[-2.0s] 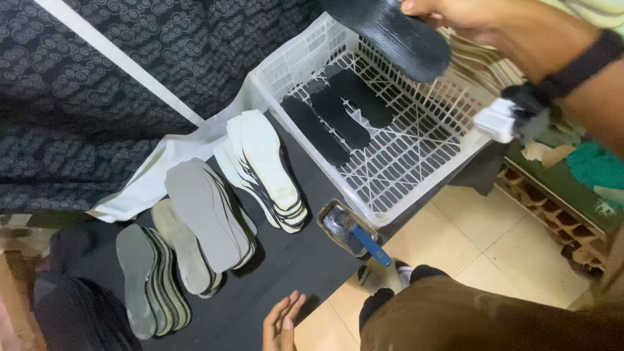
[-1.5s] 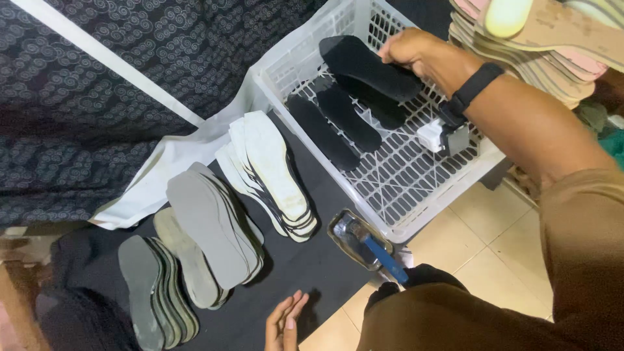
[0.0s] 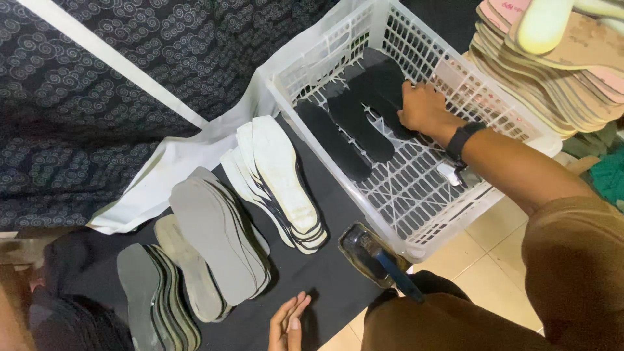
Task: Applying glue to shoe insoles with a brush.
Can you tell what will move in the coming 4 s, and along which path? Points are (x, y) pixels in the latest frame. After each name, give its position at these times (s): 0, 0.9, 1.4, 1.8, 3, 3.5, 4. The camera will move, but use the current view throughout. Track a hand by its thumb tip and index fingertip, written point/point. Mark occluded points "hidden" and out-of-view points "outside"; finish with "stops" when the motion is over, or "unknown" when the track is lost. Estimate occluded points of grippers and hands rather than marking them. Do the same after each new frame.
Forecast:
left hand: (292, 318)/(293, 302) (299, 332)/(299, 315) (296, 337)/(295, 321) (292, 338)/(292, 321) (294, 322)/(294, 306) (297, 321)/(298, 305) (299, 322)/(299, 305)
right hand: (398, 115)/(409, 90) (385, 124)/(387, 111) (376, 122)/(377, 119) (368, 120)/(371, 122) (395, 110)/(395, 103) (402, 126)/(417, 97) (401, 128)/(419, 94)

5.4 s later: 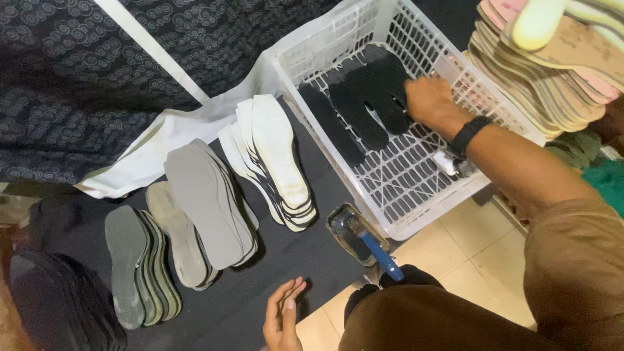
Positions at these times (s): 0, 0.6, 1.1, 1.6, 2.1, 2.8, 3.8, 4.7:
black insole: (395, 80) (451, 150) stops
black insole: (41, 304) (41, 304) (41, 304) (41, 304) (41, 304) (48, 297) (80, 321) (304, 308)
left hand: (288, 299)/(291, 284) outside/(328, 337) outside outside outside outside outside (297, 340)/(303, 311)

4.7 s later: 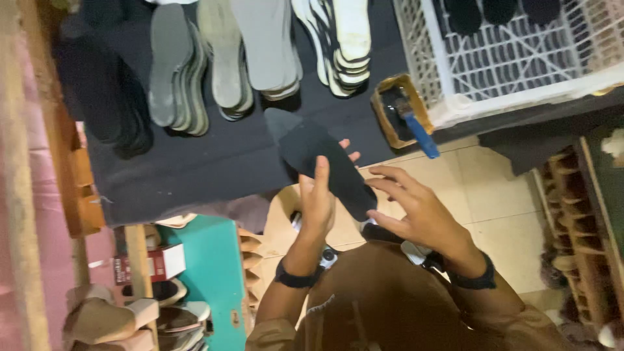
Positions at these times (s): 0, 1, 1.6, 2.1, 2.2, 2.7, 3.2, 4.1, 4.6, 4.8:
black insole: (322, 164) (333, 190) (343, 170) (354, 166) (356, 165) (359, 164) (370, 172) (378, 178) (361, 181) (354, 184)
blue-handled glue brush: (414, 127) (429, 123) (442, 130) (452, 129) (448, 136) (453, 139) (403, 172) (443, 164) (425, 175) (420, 186)
left hand: (319, 156)/(330, 141) (330, 183)/(344, 172) (330, 160)/(361, 156) (325, 151)/(371, 147) (325, 149)/(373, 146) (334, 145)/(378, 145) (341, 148)/(392, 154) (351, 158)/(400, 164) (337, 161)/(374, 156) (327, 157)/(368, 153)
right hand: (373, 213)/(370, 180) (437, 141)/(437, 125) (450, 137)/(456, 128) (458, 136)/(464, 128) (456, 139)/(462, 130) (462, 143)/(466, 134) (425, 195)/(424, 181) (465, 173)/(464, 158) (448, 193)/(456, 176) (446, 205)/(451, 190)

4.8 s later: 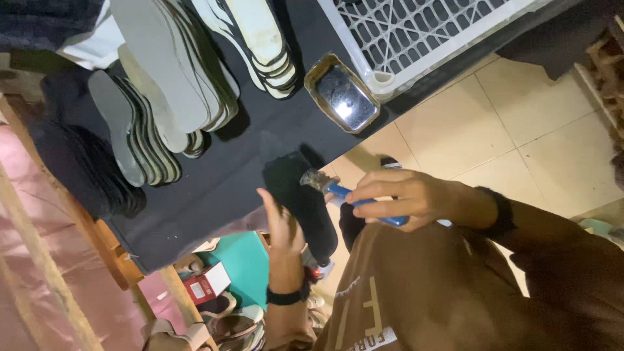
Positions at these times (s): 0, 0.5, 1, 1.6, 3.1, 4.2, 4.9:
black insole: (302, 200) (292, 204) (298, 214) (256, 226) (201, 189) (187, 208) (221, 207)
blue-handled glue brush: (351, 197) (354, 238) (329, 217) (292, 260) (228, 226) (241, 264) (209, 256)
left hand: (258, 189)/(304, 166) (251, 201)/(305, 176) (260, 210)/(308, 185) (221, 231)/(264, 199) (161, 194)/(197, 159) (152, 216)/(172, 180) (189, 212)/(223, 184)
right hand: (367, 222)/(359, 211) (370, 258)/(359, 248) (343, 240)/(335, 230) (301, 266)/(295, 260) (244, 244)/(237, 232) (256, 276)/(247, 270) (221, 266)/(210, 257)

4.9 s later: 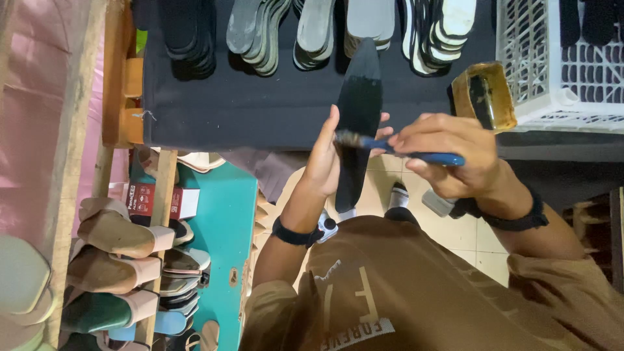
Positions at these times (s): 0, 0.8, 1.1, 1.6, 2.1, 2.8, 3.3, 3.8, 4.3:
black insole: (358, 125) (333, 119) (323, 113) (309, 111) (293, 115) (296, 133) (278, 130) (348, 125) (388, 95)
blue-handled glue brush: (398, 148) (377, 176) (365, 173) (368, 180) (345, 190) (342, 168) (345, 224) (412, 169) (490, 188)
left hand: (329, 107)/(374, 106) (295, 103)/(347, 92) (282, 99)/(338, 84) (269, 99)/(321, 82) (253, 101)/(299, 80) (257, 123)/(306, 104) (237, 126)/(282, 101) (309, 109)/(364, 100) (349, 81)/(398, 62)
right hand: (401, 165)/(400, 149) (385, 183)/(377, 174) (375, 198)/(375, 179) (381, 183)/(372, 177) (352, 220)/(349, 206) (346, 185)/(342, 171) (359, 243)/(349, 234) (420, 196)/(420, 183) (498, 208)/(498, 197)

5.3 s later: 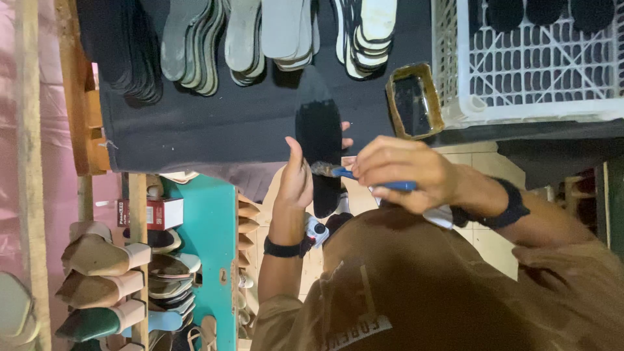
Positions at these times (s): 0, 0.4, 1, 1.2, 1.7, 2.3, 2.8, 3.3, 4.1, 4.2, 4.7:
black insole: (319, 142) (298, 167) (277, 181) (277, 192) (264, 184) (289, 190) (298, 175) (338, 172) (364, 129) (370, 134) (330, 131)
blue-handled glue brush: (363, 176) (306, 140) (275, 217) (284, 176) (277, 235) (324, 173) (328, 214) (406, 138) (431, 164) (438, 145) (378, 187)
left hand: (285, 136)/(333, 120) (264, 158)/(311, 143) (243, 168)/(293, 164) (244, 176)/(293, 175) (232, 169)/(288, 169) (257, 170)/(309, 175) (269, 153)/(314, 161) (309, 146)/(352, 155) (331, 119)/(377, 118) (339, 121)/(381, 121) (295, 124)/(334, 109)
right hand: (371, 196)/(364, 183) (309, 165)/(307, 150) (284, 226)/(276, 218) (294, 179)/(288, 172) (283, 259)/(278, 249) (323, 182)/(323, 175) (329, 233)/(326, 223) (400, 160)/(403, 149) (428, 177)/(428, 166) (439, 156)/(439, 143) (389, 212)/(385, 203)

